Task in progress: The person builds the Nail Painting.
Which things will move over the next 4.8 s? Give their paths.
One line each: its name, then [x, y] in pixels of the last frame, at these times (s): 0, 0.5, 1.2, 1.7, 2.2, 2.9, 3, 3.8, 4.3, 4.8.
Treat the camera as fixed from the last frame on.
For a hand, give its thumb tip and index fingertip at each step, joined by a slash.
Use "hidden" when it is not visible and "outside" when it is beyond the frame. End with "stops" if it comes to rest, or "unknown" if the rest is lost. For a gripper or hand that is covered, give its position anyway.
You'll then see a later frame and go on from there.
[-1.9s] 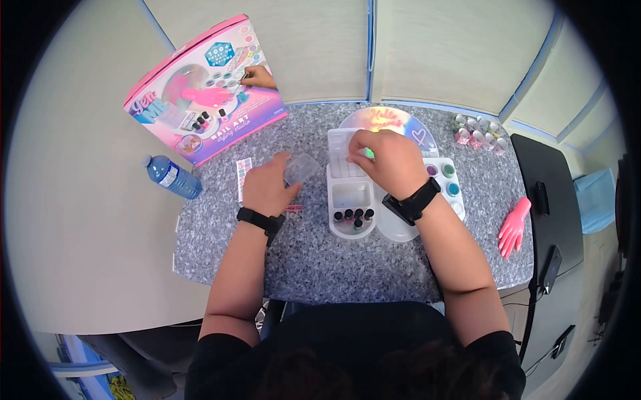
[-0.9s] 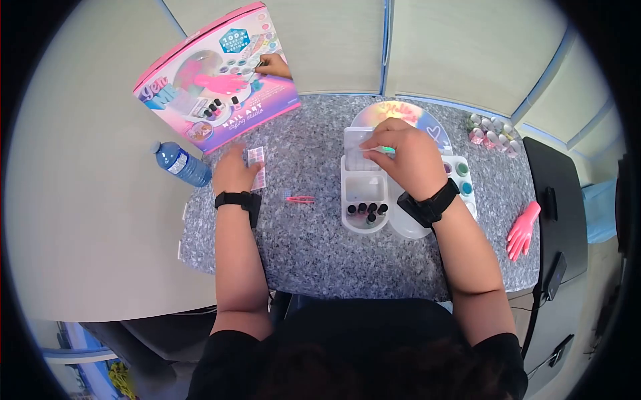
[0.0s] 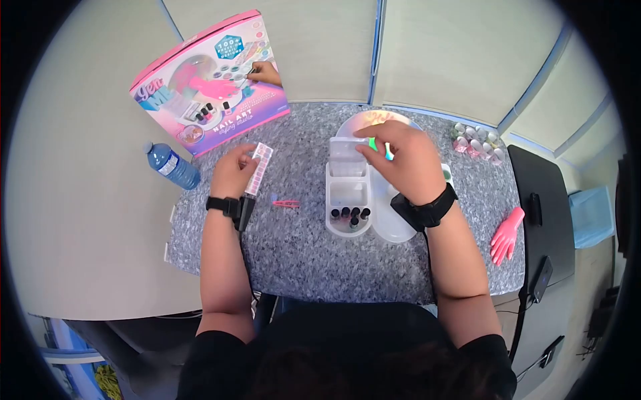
narrow nail sticker sheet: [258, 168] [331, 169] [339, 168] stops
pink tweezers: [285, 204] [285, 204] [286, 201] [286, 198] [322, 170] [311, 191] [310, 191] [346, 146] [356, 143] [358, 144]
small clear gem packet: [274, 198] hidden hidden hidden hidden hidden hidden [316, 155] [328, 169] [333, 162]
left hand: [256, 161]/[251, 145] [305, 191]/[303, 174] [279, 202]/[278, 192] [278, 201]/[278, 195] [315, 179]/[320, 160] [311, 158]/[310, 146] [310, 160]/[309, 146] [305, 154]/[308, 149] [326, 168]/[320, 160] [324, 167]/[317, 160]
right hand: [364, 146]/[363, 133] [350, 166]/[350, 160] [341, 173]/[338, 154] [318, 207]/[310, 192] [346, 175]/[334, 162] [323, 189]/[322, 178] [320, 194]/[318, 181] [342, 150]/[342, 138] [352, 147]/[344, 140] [361, 147]/[361, 133]

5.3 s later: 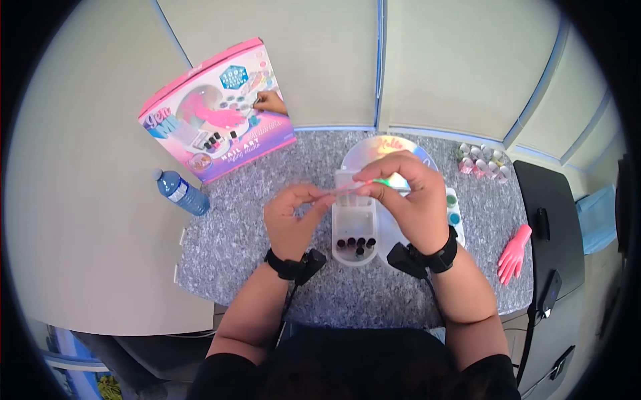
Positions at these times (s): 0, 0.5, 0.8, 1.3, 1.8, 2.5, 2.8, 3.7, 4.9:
pink tweezers: [351, 188] [348, 189] [352, 186] [348, 187] [352, 192] [370, 201] stops
curled green sticker strip: [465, 150] [465, 150] [465, 150] [465, 150] [465, 150] [465, 150] [465, 150] [459, 144] [401, 294]
curled silvery sticker strip: [476, 153] [476, 153] [476, 153] [476, 153] [476, 153] [476, 153] [476, 153] hidden [411, 280]
left hand: [326, 197]/[317, 191] [328, 199]/[320, 192] [329, 198]/[321, 192] [331, 200]/[322, 193] [336, 202]/[329, 193] [338, 195]/[337, 187] [325, 187]/[335, 188] [286, 184]/[313, 209] [396, 279]/[400, 273]
right hand: [361, 186]/[363, 176] [358, 185]/[359, 175] [361, 183]/[363, 172] [359, 185]/[362, 175] [354, 196]/[356, 186] [373, 197]/[377, 189] [381, 193]/[384, 188] [467, 139]/[467, 141] [426, 294]/[415, 286]

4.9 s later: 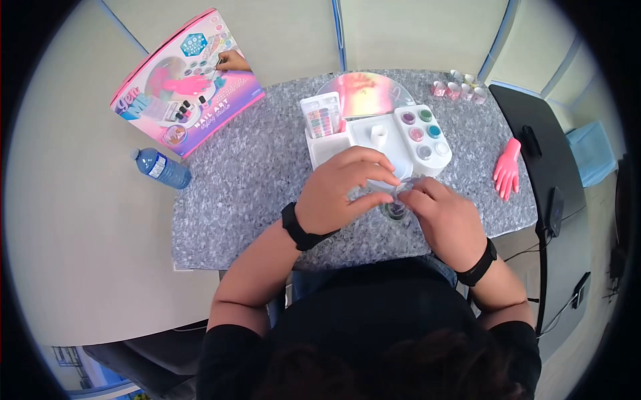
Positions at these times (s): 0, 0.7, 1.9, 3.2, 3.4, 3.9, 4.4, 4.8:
curled silvery sticker strip: [403, 191] [403, 207] [400, 208] [398, 203] [398, 203] [398, 203] [404, 201] [403, 203]
curled pale sticker strip: hidden hidden hidden hidden hidden [445, 197] [441, 201] [426, 202]
curled yellow sticker strip: hidden hidden hidden hidden hidden [447, 174] [449, 185] [454, 186]
left hand: [385, 188]/[387, 180] [381, 206]/[379, 201] [385, 221]/[392, 208] [388, 195]/[394, 164] [380, 186]/[386, 164] [381, 188]/[388, 172] [399, 229]/[407, 213] [410, 228]/[410, 206]
right hand: [423, 205]/[409, 197] [409, 227]/[414, 219] [415, 223]/[410, 204] [458, 76]/[460, 76] [456, 74]/[462, 78] [470, 192]/[453, 186] [448, 214]/[444, 205] [423, 222]/[413, 215]

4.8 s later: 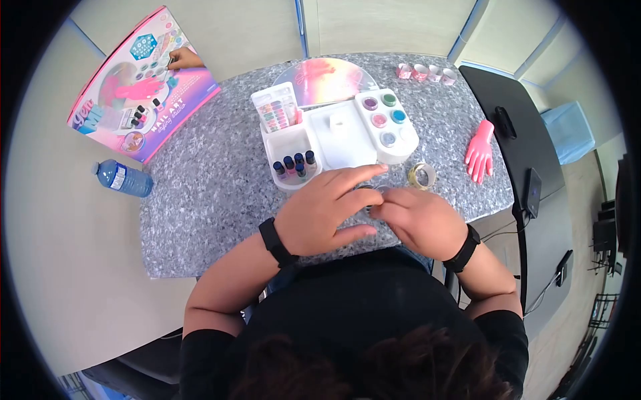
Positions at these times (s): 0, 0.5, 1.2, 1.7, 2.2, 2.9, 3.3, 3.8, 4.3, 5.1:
curled pale sticker strip: [391, 194] [367, 198] [370, 199] [371, 195] [371, 198] [371, 198] [369, 205] stops
curled yellow sticker strip: [422, 176] [422, 176] [422, 176] [422, 176] [422, 176] [418, 175] [384, 190] [368, 206] [372, 212] [366, 211]
left hand: [374, 224]/[373, 201] [352, 214]/[338, 203] [351, 218]/[342, 202] [354, 217]/[342, 205] [352, 216]/[353, 199] [346, 218]/[358, 205] [368, 223]/[372, 194] [352, 218]/[344, 200] [351, 216]/[343, 203] [345, 218]/[339, 205]
right hand: [389, 215]/[378, 209] [388, 214]/[385, 207] [387, 220]/[388, 213] [392, 215]/[392, 196] [393, 197]/[387, 183] [420, 189]/[426, 177] [397, 201]/[391, 192] [386, 217]/[391, 207] [389, 233]/[394, 225] [385, 232]/[386, 225]

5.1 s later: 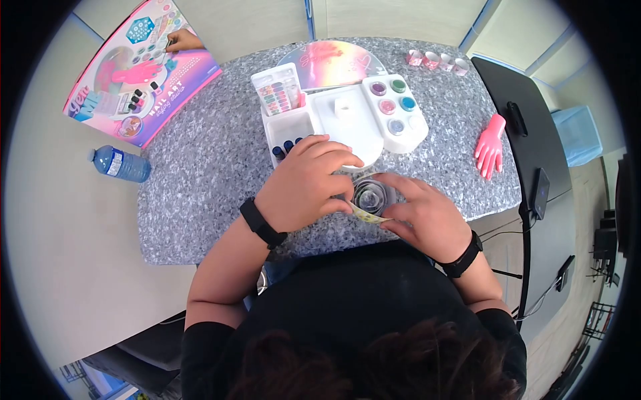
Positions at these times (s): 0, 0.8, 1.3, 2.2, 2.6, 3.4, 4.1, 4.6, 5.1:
curled yellow sticker strip: [370, 202] [362, 206] [361, 196] [309, 107] [282, 128] [273, 109] stops
curled pink sticker strip: [415, 58] [415, 58] [415, 58] [415, 58] [415, 58] [408, 59] [402, 60] [393, 60] [388, 26]
curled pink sticker strip: [431, 61] [431, 61] [431, 61] [431, 61] [431, 61] hidden hidden hidden [393, 37]
left hand: [347, 209]/[342, 195] [338, 222]/[333, 208] [347, 218]/[347, 197] [290, 132]/[281, 120] [260, 115]/[251, 113] [254, 107]/[254, 109] [319, 160]/[298, 105] [315, 177]/[313, 128] [314, 158]/[302, 109]
right hand: [389, 225]/[391, 218] [383, 227]/[383, 219] [386, 221]/[383, 208] [304, 121]/[303, 85] [283, 131]/[276, 109] [401, 30]/[405, 20] [408, 63]/[404, 61] [396, 65]/[395, 65] [398, 36]/[395, 35]

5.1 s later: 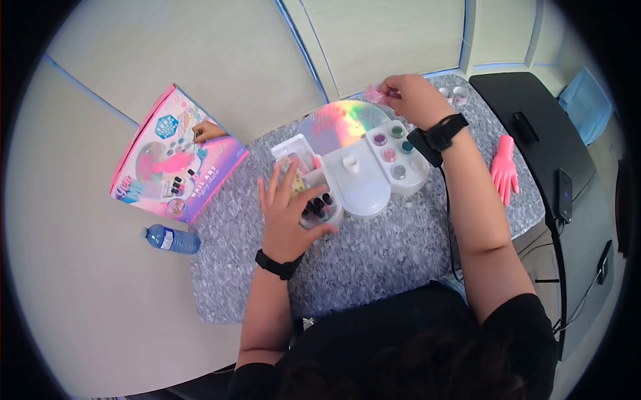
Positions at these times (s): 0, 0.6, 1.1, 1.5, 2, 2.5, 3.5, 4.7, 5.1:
curled pink sticker strip: [374, 94] [356, 264] [356, 264] [356, 264] [362, 248] [359, 233] [365, 240] [365, 233] [364, 232]
curled pink sticker strip: [388, 93] [369, 231] [368, 239] [373, 264] [372, 247] [365, 231] [367, 238] [365, 233] [365, 233]
curled light pink sticker strip: [445, 95] [445, 95] [445, 95] [445, 95] [445, 95] [445, 97] [403, 227] [366, 234] [366, 234]
curled whitish sticker strip: [460, 96] [460, 96] [460, 96] [460, 96] [460, 96] [455, 99] [417, 201] stops
left hand: [339, 228]/[321, 187] [361, 254]/[359, 229] [361, 252]/[352, 240] [360, 278]/[350, 266] [363, 263]/[361, 253] [355, 245]/[352, 236] [367, 247]/[367, 231] [350, 258]/[351, 239] [351, 245]/[346, 226]
right hand: [390, 94]/[388, 92] [379, 249]/[374, 245] [377, 245]/[370, 233] [392, 273]/[392, 264] [386, 263]/[383, 252] [449, 101]/[446, 84] [423, 235]/[414, 231] [378, 245]/[384, 230] [416, 217]/[420, 206]

